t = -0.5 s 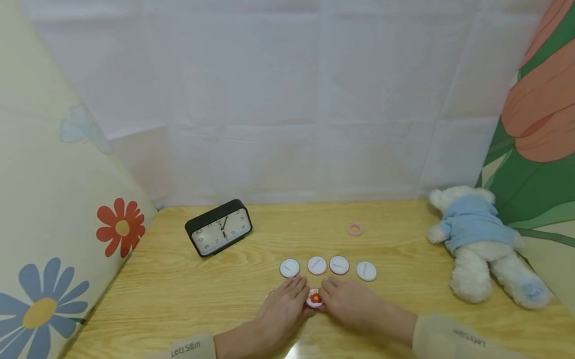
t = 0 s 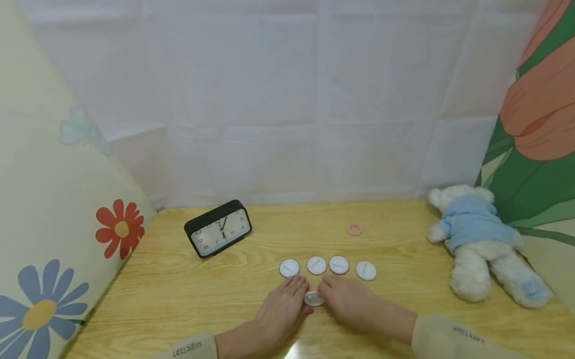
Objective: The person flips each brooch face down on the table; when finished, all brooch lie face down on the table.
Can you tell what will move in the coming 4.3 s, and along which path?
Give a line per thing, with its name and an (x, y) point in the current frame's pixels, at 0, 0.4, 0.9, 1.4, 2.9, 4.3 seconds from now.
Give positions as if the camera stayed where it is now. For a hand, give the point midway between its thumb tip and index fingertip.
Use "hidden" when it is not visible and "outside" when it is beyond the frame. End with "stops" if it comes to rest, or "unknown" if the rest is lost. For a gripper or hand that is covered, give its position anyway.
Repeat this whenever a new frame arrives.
left hand: (292, 292) (292, 291) (293, 291) (292, 292) (283, 293) (261, 303)
right hand: (304, 294) (300, 288) (298, 290) (299, 292) (296, 290) (264, 300)

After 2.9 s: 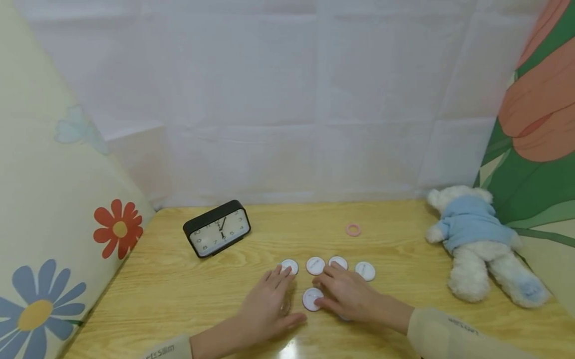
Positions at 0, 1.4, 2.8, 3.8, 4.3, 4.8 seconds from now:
left hand: (282, 293) (260, 304) stops
right hand: (295, 290) (263, 301) (263, 294) (260, 302) (264, 303) (265, 304)

